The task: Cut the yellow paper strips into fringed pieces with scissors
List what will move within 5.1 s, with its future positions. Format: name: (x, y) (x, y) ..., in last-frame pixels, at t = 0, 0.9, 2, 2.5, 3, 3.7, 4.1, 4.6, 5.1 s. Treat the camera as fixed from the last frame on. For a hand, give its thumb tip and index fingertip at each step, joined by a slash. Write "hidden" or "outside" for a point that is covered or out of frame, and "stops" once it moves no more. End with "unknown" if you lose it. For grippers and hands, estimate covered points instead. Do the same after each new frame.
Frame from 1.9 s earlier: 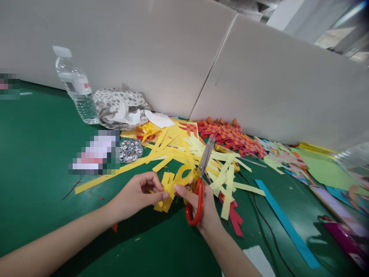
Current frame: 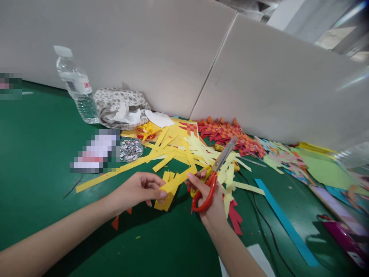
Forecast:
folded yellow paper strip: (175, 182) (176, 182) (176, 177) (175, 176) stops
left hand: (170, 193)/(166, 191) (167, 190)/(170, 182) (165, 179)/(162, 179) (162, 173)/(160, 176) (164, 178)/(159, 180) (163, 175)/(161, 180) (162, 174)/(161, 180) (162, 175)/(160, 179) (161, 172)/(158, 175)

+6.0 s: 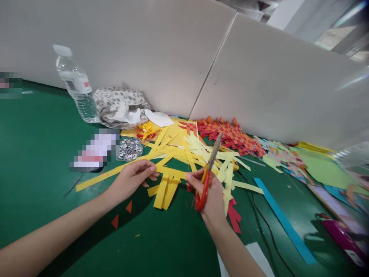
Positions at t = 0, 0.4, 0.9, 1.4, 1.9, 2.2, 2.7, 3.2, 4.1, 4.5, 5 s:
red and yellow handled scissors: (208, 171) (204, 171) (205, 171) (199, 174) (197, 174) (206, 168) (203, 169) (203, 171) (206, 177) (206, 178) (195, 179)
folded yellow paper strip: hidden hidden hidden hidden hidden hidden hidden hidden (172, 182) (170, 176) (165, 175)
left hand: (157, 166)/(156, 172) (156, 165)/(154, 169) (156, 165)/(154, 168) (154, 160)/(151, 164) (151, 157)/(149, 161) (151, 165)/(150, 162) (141, 161)/(142, 159) (140, 158)/(141, 158) (163, 187)/(165, 185) (160, 180)/(156, 180) (161, 173)/(157, 161)
right hand: (188, 174)/(197, 174) (184, 177)/(195, 175) (184, 177)/(195, 175) (176, 188)/(188, 180) (178, 186)/(189, 179) (186, 174)/(197, 174) (185, 174)/(195, 175) (192, 169)/(193, 174) (185, 176)/(193, 178) (190, 174)/(195, 176) (174, 187)/(183, 185)

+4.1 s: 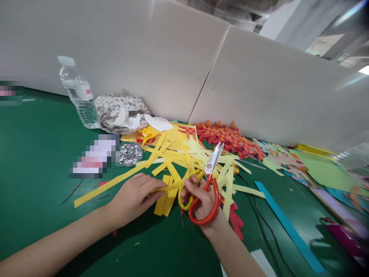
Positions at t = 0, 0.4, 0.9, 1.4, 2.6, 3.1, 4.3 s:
red and yellow handled scissors: (206, 181) (206, 182) (195, 183) (190, 186) stops
folded yellow paper strip: (172, 186) (170, 181) (165, 180) (161, 188) (163, 197) (164, 196) (164, 194)
left hand: (163, 192)/(165, 190) (160, 184)/(155, 185) (160, 177)/(157, 166) (160, 176)/(156, 165) (169, 191)/(160, 194) stops
right hand: (185, 180)/(193, 182) (190, 178)/(195, 180) (174, 191)/(183, 189) (168, 199)/(179, 194) (165, 208)/(178, 197) (164, 208)/(178, 197) (166, 204)/(177, 196)

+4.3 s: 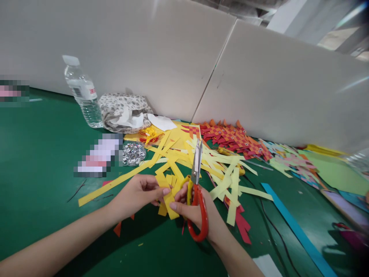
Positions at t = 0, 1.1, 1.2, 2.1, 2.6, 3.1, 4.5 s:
red and yellow handled scissors: (195, 186) (194, 188) (194, 189) (193, 190) (190, 191) (194, 189) (180, 194)
folded yellow paper strip: (167, 195) (166, 193) (166, 193) (166, 191) (166, 191) (165, 187) (164, 182)
left hand: (170, 191)/(164, 198) (170, 188)/(167, 194) (170, 188)/(167, 194) (171, 184)/(161, 188) (170, 184)/(160, 185) (166, 177)/(159, 179) (162, 176)/(158, 178)

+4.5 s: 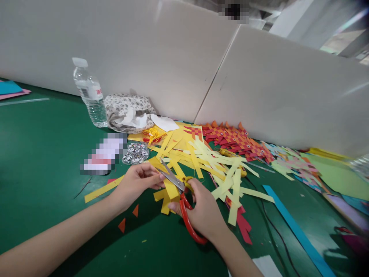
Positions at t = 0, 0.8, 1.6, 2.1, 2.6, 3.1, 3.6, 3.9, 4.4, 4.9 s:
folded yellow paper strip: (167, 182) (168, 183) (168, 184) (169, 188) (168, 189) (169, 189) (170, 194) (170, 195) stops
left hand: (166, 176)/(162, 177) (167, 176)/(161, 178) (167, 179)/(163, 179) (169, 181)/(166, 181) (168, 181)/(167, 181) (169, 184)/(165, 184) (170, 188)/(167, 187) (171, 192)/(171, 186) (171, 188)/(168, 187) (173, 191)/(168, 191)
right hand: (174, 201)/(186, 193) (172, 201)/(189, 198) (172, 201)/(187, 194) (177, 201)/(185, 193) (177, 202)/(189, 200) (180, 198)/(189, 195) (180, 201)/(184, 192) (181, 201)/(188, 200) (181, 200)/(190, 203) (179, 199)/(188, 201)

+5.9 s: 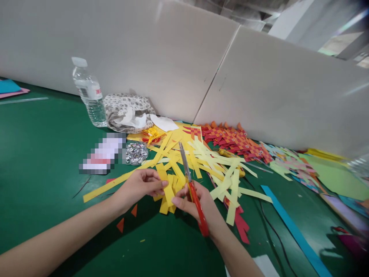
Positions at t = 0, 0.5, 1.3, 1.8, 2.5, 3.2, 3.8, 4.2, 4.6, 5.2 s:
red and yellow handled scissors: (191, 185) (191, 185) (202, 170) (203, 167) (190, 189) (205, 177) (206, 180) (200, 183) (197, 186) (193, 187)
folded yellow paper strip: (167, 185) (168, 184) (171, 193) (171, 193) (171, 193) (171, 193) (171, 193) (171, 193) hidden hidden
yellow paper strip: hidden hidden hidden hidden (174, 189) (170, 179) (175, 192) (173, 182) (170, 184) (170, 197)
left hand: (170, 183)/(161, 185) (157, 162)/(158, 167) (162, 178)/(164, 164) (166, 187)/(169, 183) (169, 178)/(167, 165) (165, 174)/(163, 183) (162, 168)/(156, 179) (163, 167)/(155, 175) (170, 181)/(168, 176) (162, 186)/(176, 175)
right hand: (173, 199)/(185, 195) (173, 200)/(185, 193) (199, 178)/(205, 178) (204, 176)/(206, 173) (172, 209)/(185, 195) (186, 182)/(198, 185) (184, 192)/(198, 187) (178, 198)/(192, 190) (175, 199)/(189, 193) (173, 205)/(186, 193)

